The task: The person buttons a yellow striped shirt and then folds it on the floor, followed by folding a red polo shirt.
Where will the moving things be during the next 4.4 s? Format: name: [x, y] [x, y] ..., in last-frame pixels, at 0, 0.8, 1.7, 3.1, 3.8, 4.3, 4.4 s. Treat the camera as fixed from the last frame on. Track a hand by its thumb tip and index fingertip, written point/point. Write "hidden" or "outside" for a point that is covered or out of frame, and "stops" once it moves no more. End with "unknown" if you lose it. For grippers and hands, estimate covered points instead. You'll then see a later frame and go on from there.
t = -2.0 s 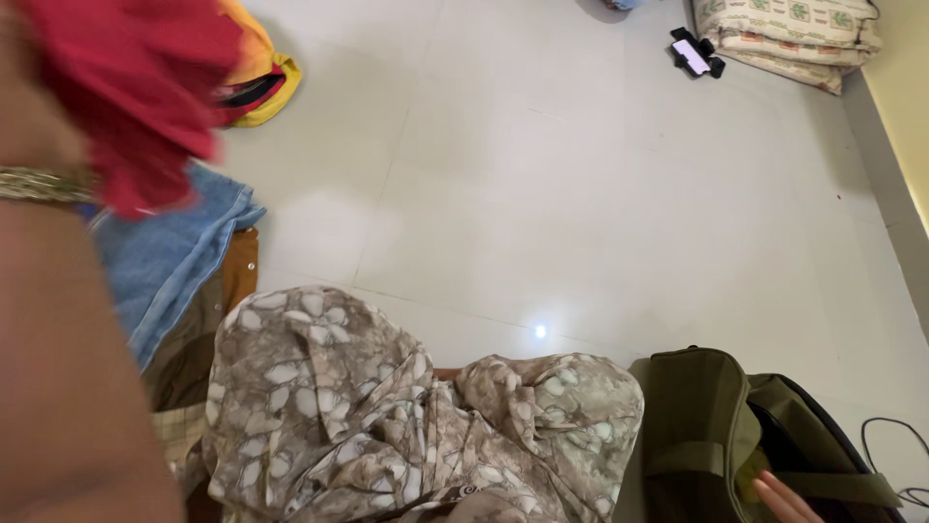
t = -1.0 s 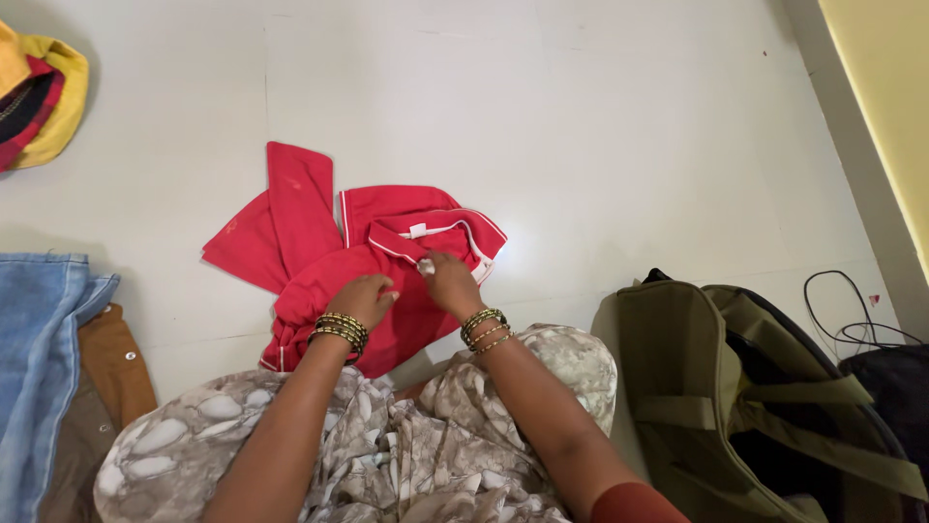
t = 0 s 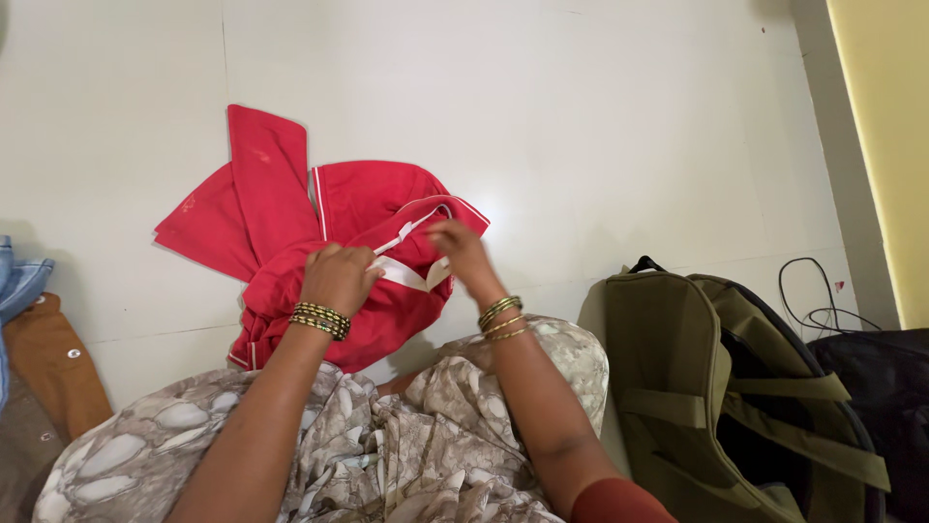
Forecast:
red polo shirt: [334, 240] [340, 265] [313, 259] stops
left hand: [382, 272]/[371, 263] [342, 242]/[333, 235] [381, 264]/[377, 258] [388, 268]/[389, 259] [396, 268]/[386, 258] [389, 265]/[372, 261] [389, 264]/[372, 262]
right hand: [433, 241]/[430, 238] [482, 238]/[482, 239] [422, 261]/[424, 259] [409, 273]/[408, 272] [402, 274]/[408, 272] stops

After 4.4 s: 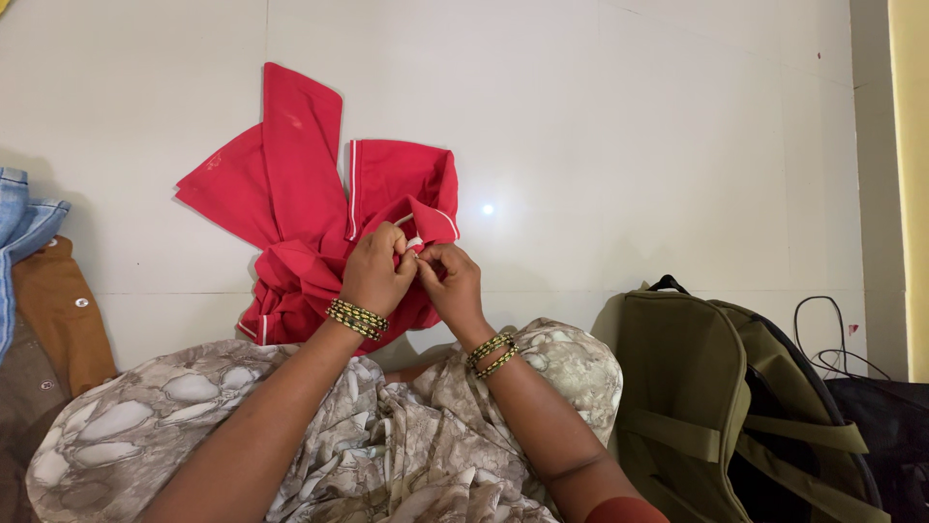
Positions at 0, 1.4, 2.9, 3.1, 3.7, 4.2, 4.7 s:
red polo shirt: [328, 232] [328, 237] [364, 294] [372, 324] [375, 328] [311, 307] [324, 276]
left hand: [411, 251]/[394, 246] [415, 256]/[412, 254] [353, 264]/[398, 226] [379, 323]/[427, 255] [382, 283]/[397, 277] [311, 229]/[283, 251] [293, 263]/[289, 268]
right hand: [420, 262]/[426, 259] [429, 258]/[428, 263] [449, 335]/[436, 313] [473, 351]/[456, 327] [518, 368]/[491, 347] [446, 286]/[446, 264] [392, 282]/[399, 269]

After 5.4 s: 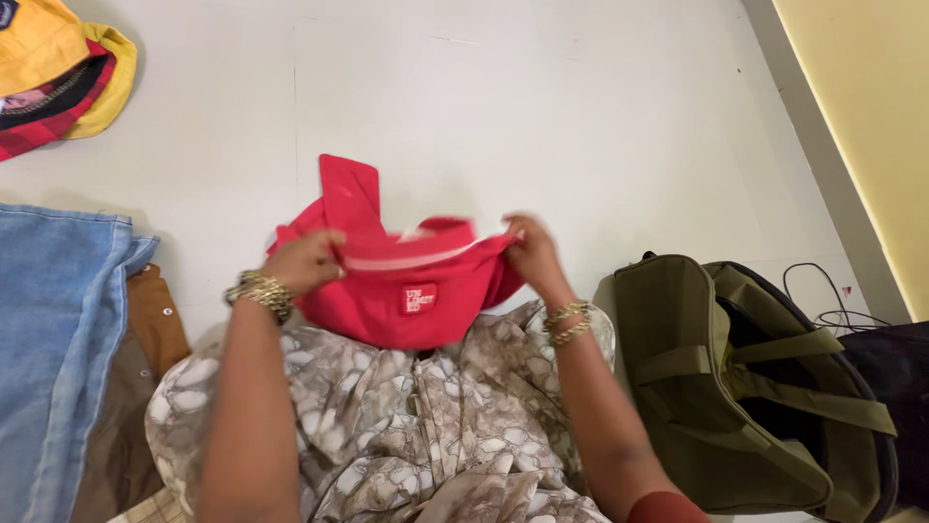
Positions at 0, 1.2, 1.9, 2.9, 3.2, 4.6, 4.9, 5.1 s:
red polo shirt: [399, 283] [391, 294] [401, 286] [399, 284] [398, 281] [409, 123] [446, 78] [477, 113]
left hand: [338, 270]/[336, 242] [322, 319]/[343, 300] [307, 248]/[308, 243] [325, 277]/[326, 278] [321, 254]/[319, 258] unknown
right hand: [510, 245]/[511, 241] [522, 248]/[519, 246] [552, 239]/[549, 235] [544, 239]/[543, 240] [542, 241]/[542, 240] [663, 97]/[674, 101] outside outside

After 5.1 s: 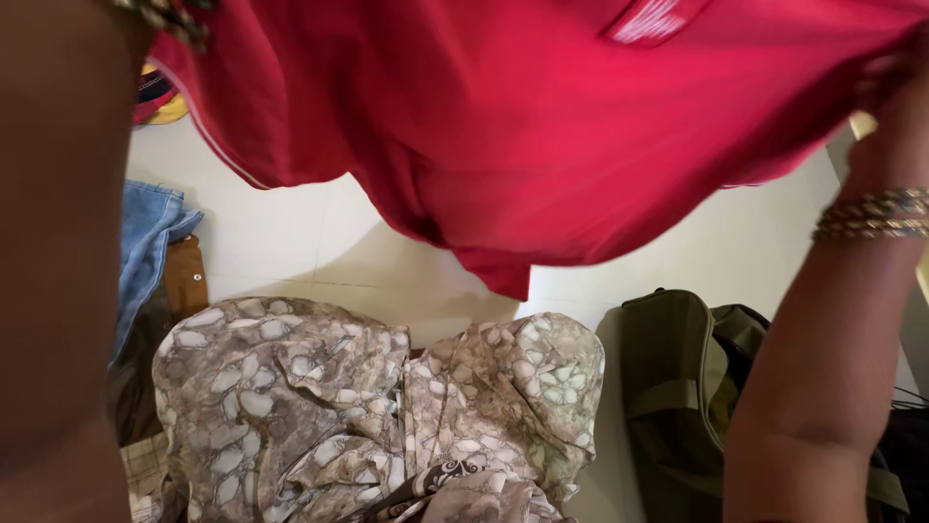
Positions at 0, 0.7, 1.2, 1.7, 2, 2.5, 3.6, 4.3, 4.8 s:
red polo shirt: [508, 131] [638, 260] [444, 179] [432, 180] [430, 189] [421, 193] [426, 203] [425, 204] [429, 192]
right hand: [894, 44]/[884, 45] [774, 103]/[767, 100] [452, 60]/[472, 21] [520, 282]/[535, 253] [511, 289]/[529, 260] [571, 279]/[586, 264] [579, 289]/[576, 276] [552, 237]/[557, 223] [529, 202]/[545, 192]

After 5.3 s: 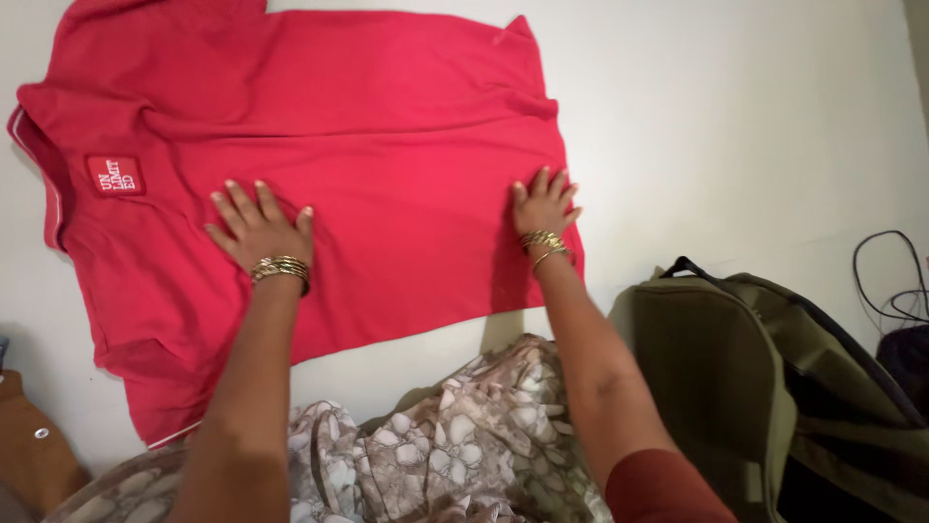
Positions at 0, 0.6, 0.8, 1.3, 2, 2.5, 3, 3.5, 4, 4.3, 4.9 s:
red polo shirt: [312, 174] [347, 224] [322, 246] [277, 306] [278, 286] [283, 293] [313, 360] [296, 309] [273, 280] [216, 298] [249, 285]
left hand: [322, 211]/[275, 178] [372, 276]/[331, 237] [394, 315]/[367, 270] [251, 406]/[192, 356] [217, 353]/[199, 341] [185, 354]/[180, 337] [179, 419]/[185, 401] [137, 388]/[150, 379] [118, 282]/[117, 264] [37, 300]/outside [97, 339]/[83, 333]
right hand: [503, 183]/[535, 158] [509, 253]/[536, 219] [493, 292]/[509, 244] [559, 280]/[570, 280] [577, 275]/[588, 280] [580, 292]/[602, 277] [622, 303]/[633, 295] [604, 296]/[599, 277] [589, 227]/[573, 217] [567, 229]/[583, 201] [565, 264]/[565, 271]

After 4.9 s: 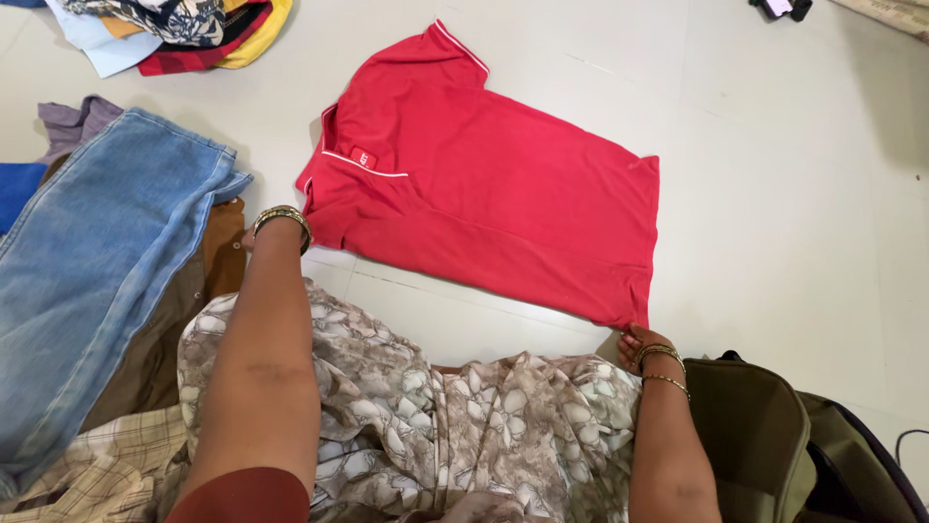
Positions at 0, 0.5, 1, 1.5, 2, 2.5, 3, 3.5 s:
red polo shirt: [479, 196] [479, 198] [484, 206] [470, 211] [470, 211] [470, 211] [462, 197] [447, 196]
left hand: [301, 233]/[290, 228] [314, 197]/[300, 187] [289, 232]/[280, 226] [350, 222]/[345, 216] [379, 243]/[378, 232] [309, 215]/[300, 201] [342, 222]/[336, 204] [328, 174]/[331, 173]
right hand: [629, 320]/[627, 327] [623, 322]/[621, 326] [647, 328]/[652, 334] [524, 295]/[531, 279] [494, 328]/[496, 277] [467, 304]/[475, 282] [408, 229]/[418, 204] [407, 222]/[417, 209]

